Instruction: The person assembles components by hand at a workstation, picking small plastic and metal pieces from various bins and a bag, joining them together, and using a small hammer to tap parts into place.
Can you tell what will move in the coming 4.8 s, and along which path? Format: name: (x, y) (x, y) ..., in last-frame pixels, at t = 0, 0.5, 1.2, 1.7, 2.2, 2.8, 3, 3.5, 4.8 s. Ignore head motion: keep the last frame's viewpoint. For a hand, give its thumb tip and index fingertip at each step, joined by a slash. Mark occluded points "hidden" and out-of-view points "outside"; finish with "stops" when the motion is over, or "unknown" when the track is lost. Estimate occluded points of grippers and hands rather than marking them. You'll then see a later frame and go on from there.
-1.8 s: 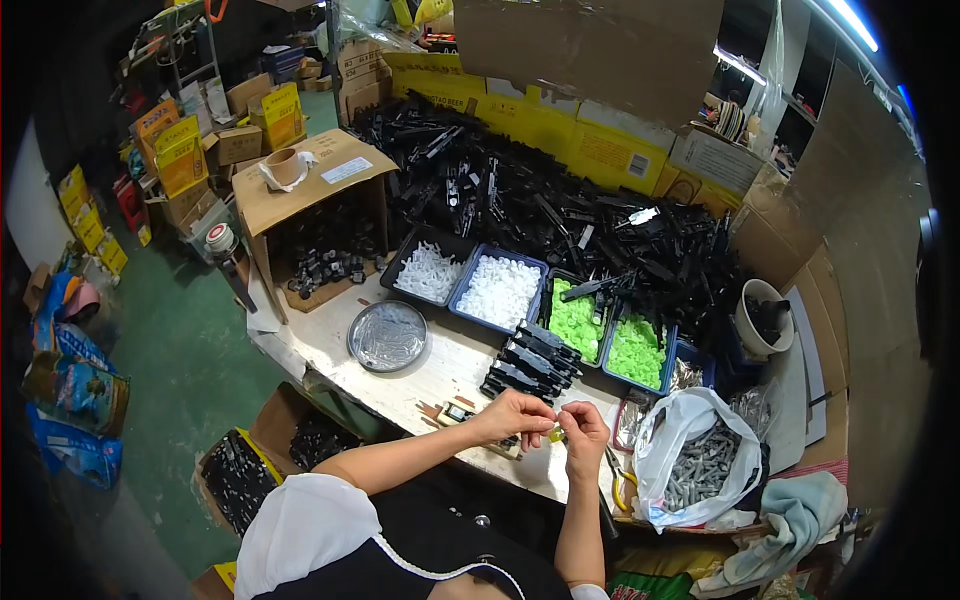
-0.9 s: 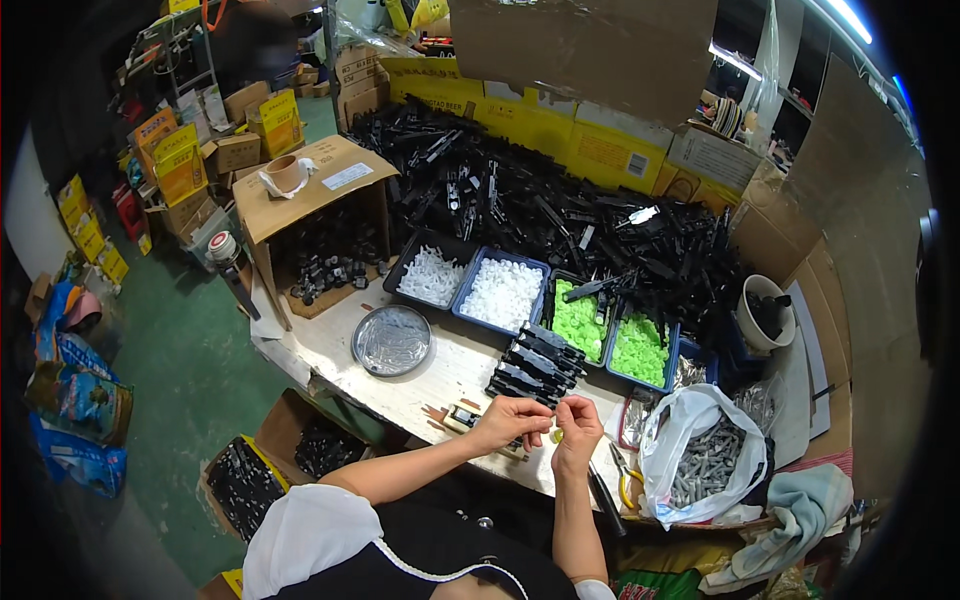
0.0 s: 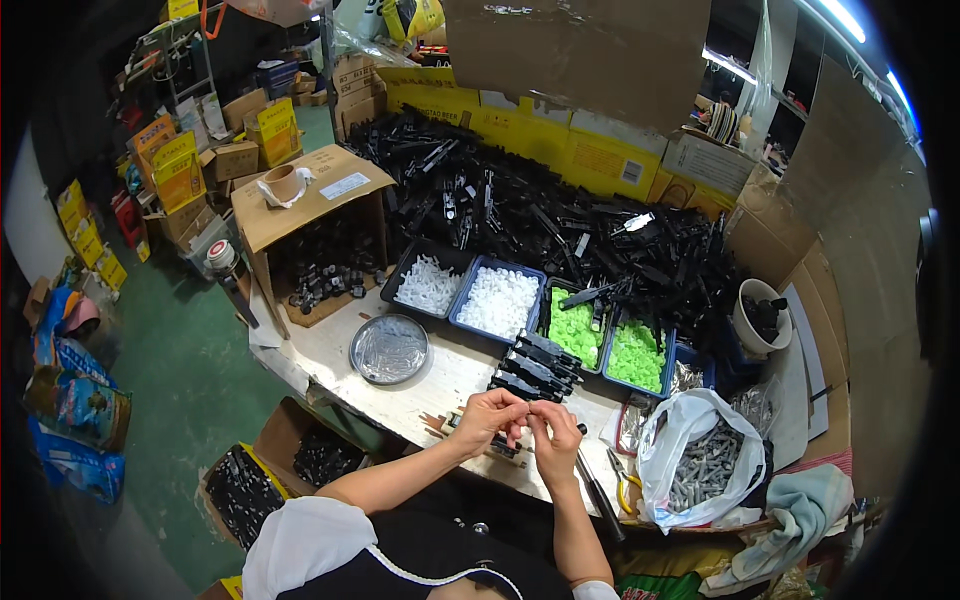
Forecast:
left hand: (523, 405)/(524, 408) (497, 402)/(499, 397) (472, 430)/(473, 428) (473, 428)/(472, 426) (474, 441)/(478, 427) (522, 430)/(521, 417) (618, 364)/(616, 357) (619, 364)/(622, 363) (635, 368)/(638, 366)
right hand: (534, 414)/(536, 410) (530, 425)/(533, 420) (488, 437)/(490, 435) (488, 435)/(490, 435) (498, 443)/(494, 436) (624, 436)/(623, 428) (641, 437)/(643, 434) (637, 436)/(636, 430) (650, 431)/(652, 423)

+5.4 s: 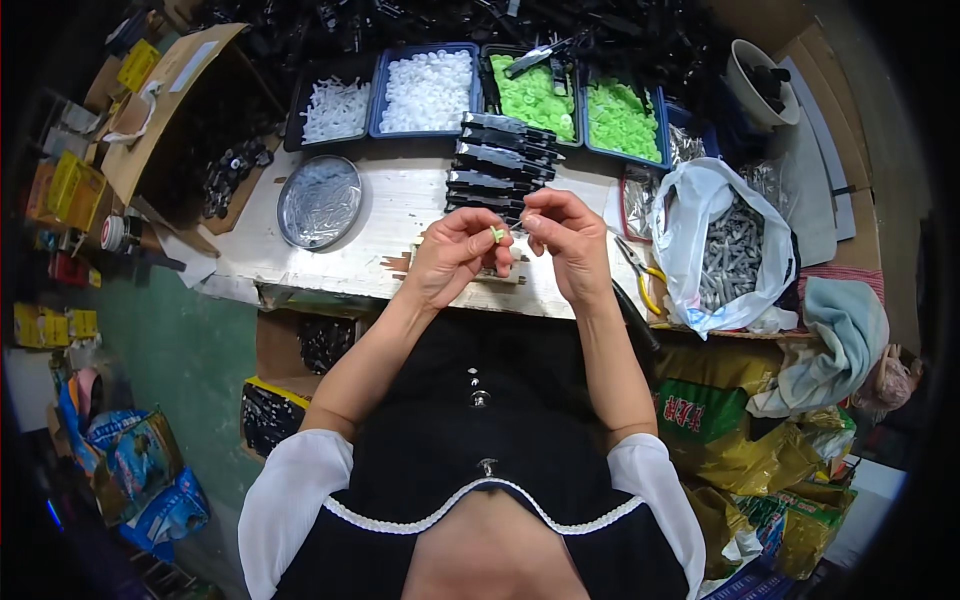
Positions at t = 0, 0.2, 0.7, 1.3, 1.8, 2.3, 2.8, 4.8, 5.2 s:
small green plastic piece: (498, 234) (480, 238) (467, 228) (463, 231) (457, 228) (459, 230) (462, 229) (459, 245) hidden
thin metal spring: (514, 226) (488, 230) (481, 221) (476, 225) (475, 223) (473, 225) (474, 225) (473, 247) hidden
left hand: (487, 235)/(497, 221) (466, 240)/(475, 226) (455, 230)/(462, 218) (451, 230)/(458, 220) (446, 231)/(453, 214) (447, 231)/(455, 220) (450, 231)/(457, 222) (450, 247)/(448, 239) (456, 262)/(452, 259)
right hand: (531, 218)/(531, 200) (498, 224)/(498, 205) (492, 216)/(494, 201) (489, 220)/(489, 207) (490, 216)/(491, 207) (485, 224)/(483, 214) (489, 223)/(488, 214) (487, 246)/(489, 243) (478, 256)/(480, 255)

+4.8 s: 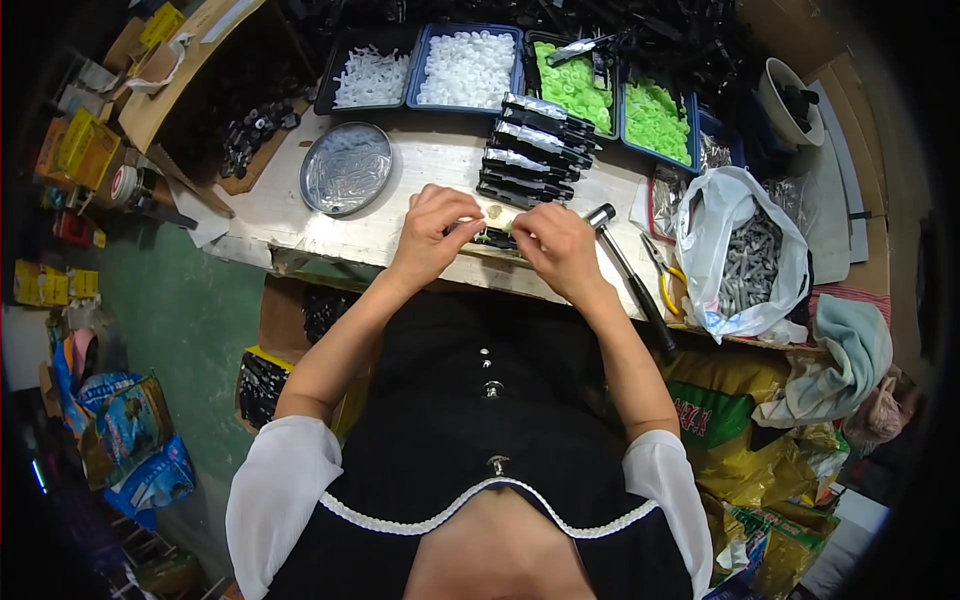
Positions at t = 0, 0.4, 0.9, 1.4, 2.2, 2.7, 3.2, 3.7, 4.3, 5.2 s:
small white plastic pin: hidden hidden hidden hidden hidden hidden hidden (372, 57) (379, 54) (360, 149)
left hand: (481, 226)/(481, 218) (483, 243)/(480, 239) (481, 247)/(482, 240) (490, 239)/(489, 225) (487, 215)/(481, 205) (350, 76)/(357, 70) (370, 63)/(369, 62) (366, 57)/(362, 55) (369, 52)/(367, 48) (355, 150)/(357, 145)
right hand: (520, 229)/(523, 225) (507, 239)/(509, 238) (502, 243)/(502, 240) (650, 220)/(649, 212) (720, 249)/(724, 244) (725, 255)/(727, 256) (720, 250)/(725, 253) (724, 247)/(728, 245) (724, 255)/(727, 256) (738, 242)/(747, 239)

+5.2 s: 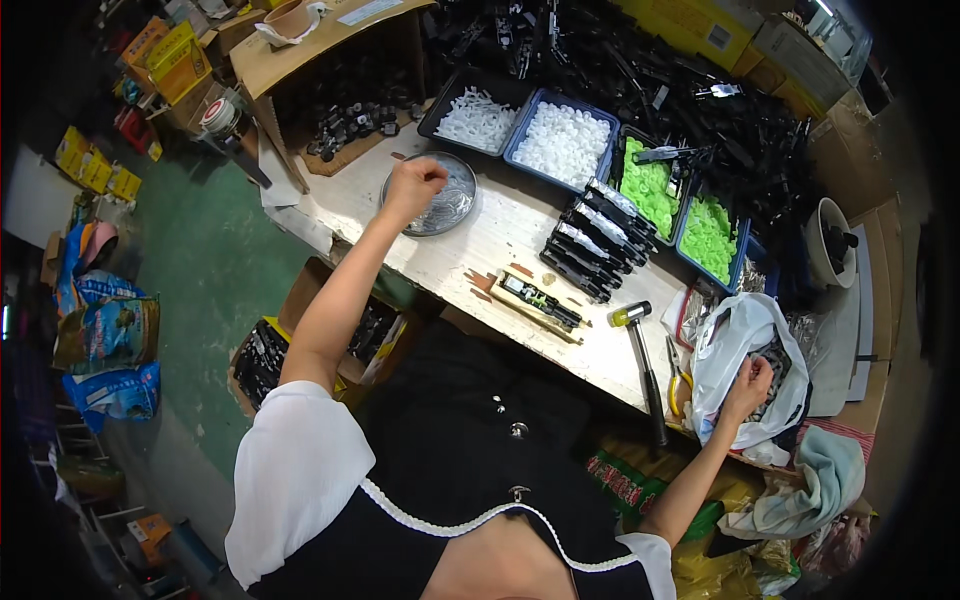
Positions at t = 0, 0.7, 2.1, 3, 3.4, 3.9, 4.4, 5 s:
small grey plastic rod: hidden (737, 345) (571, 293) (574, 313) (566, 311) stops
small white plastic pin: (446, 180) (453, 172) (552, 281) (542, 292) (540, 296) (540, 295) hidden hidden
left hand: (441, 179)/(445, 175) (449, 175)/(451, 171) (542, 280)/(549, 274) (535, 299)/(542, 286) (535, 304)/(541, 290) (537, 305)/(543, 287) (534, 304)/(534, 302) (531, 307)/(529, 305)
right hand: (749, 361)/(759, 360) (736, 347)/(743, 341) (577, 302)/(577, 290) (586, 319)/(585, 314) (581, 318)/(582, 320) (576, 315)/(576, 317) (575, 317)/(583, 322) (602, 292)/(610, 296)

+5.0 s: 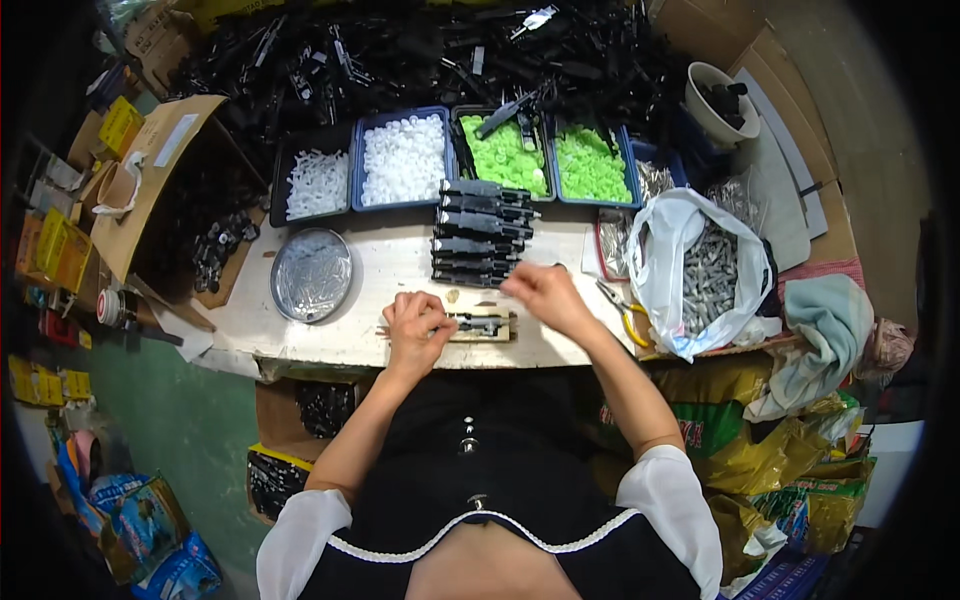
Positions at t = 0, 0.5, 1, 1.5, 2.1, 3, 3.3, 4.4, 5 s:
small hammer with yellow tip and black handle: (591, 323) (591, 323) (591, 323) (591, 323) (589, 325) (553, 356) (552, 355) (487, 315) (604, 334)
black plastic housing base: (473, 324) (473, 324) (473, 324) (473, 324) (473, 324) (473, 324) (473, 324) (473, 324) (478, 284)
black plastic housing cover: (501, 117) (498, 125) (476, 272) (440, 317) (459, 319) (464, 314) (463, 315) (445, 311) (479, 276)
left hand: (452, 328)/(450, 328) (455, 334)/(450, 333) (439, 334)/(431, 306) (423, 328)/(414, 300) (427, 330)/(442, 315) (426, 324)/(460, 314) (424, 326)/(451, 308) (463, 359)/(475, 337) (449, 292)/(461, 276)
right hand: (508, 280)/(519, 279) (510, 124)/(497, 117) (494, 279)/(489, 256) (454, 329)/(445, 307) (572, 304)/(573, 285) (512, 336)/(518, 323) (507, 329)/(516, 323) (444, 301)/(453, 298) (581, 307)/(583, 295)

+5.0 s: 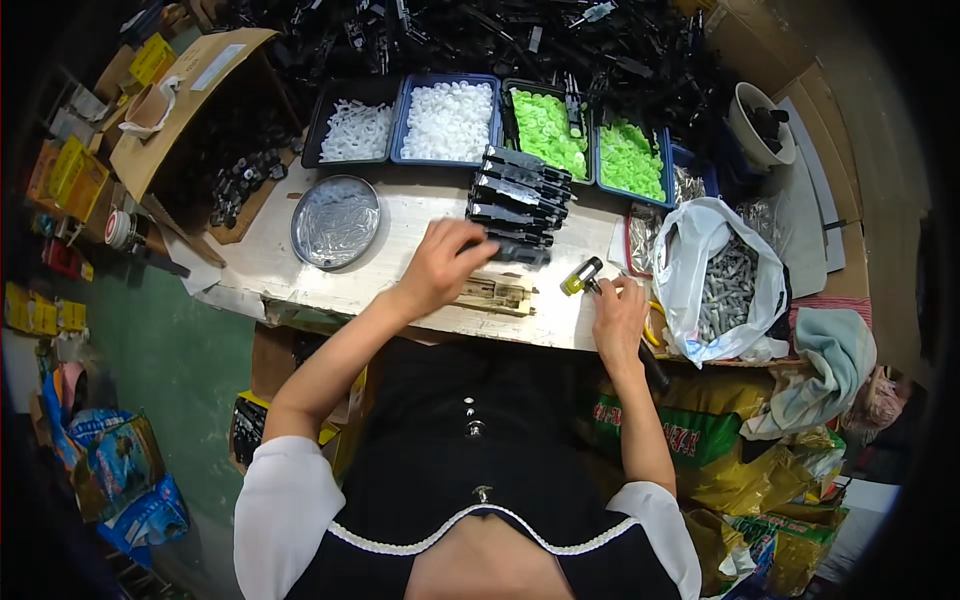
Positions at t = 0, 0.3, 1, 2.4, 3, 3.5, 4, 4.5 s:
black plastic housing base: (507, 255) (538, 175) (531, 178) hidden hidden hidden hidden hidden
black plastic housing cover: (507, 249) (537, 171) (530, 173) hidden hidden hidden hidden hidden
black plastic housing base: hidden hidden (507, 54) (509, 287) (499, 290) (473, 289) (482, 291) (486, 285)
small dark grey plastic block: hidden hidden hidden (271, 245) (278, 245) (348, 257) (447, 276) (448, 277)
left hand: (478, 258)/(493, 244) (521, 177)/(538, 166) (290, 276)/(285, 267) (256, 228)/(252, 214) (283, 249)/(275, 238) (278, 261)/(276, 257) (448, 275)/(447, 267) (440, 273)/(437, 269)
right hand: (601, 297)/(605, 285) (612, 265)/(615, 250) (512, 77)/(503, 71) (469, 302)/(475, 260) (439, 314)/(451, 258) (516, 290)/(516, 284) (519, 297)/(520, 293) (527, 287)/(527, 283)

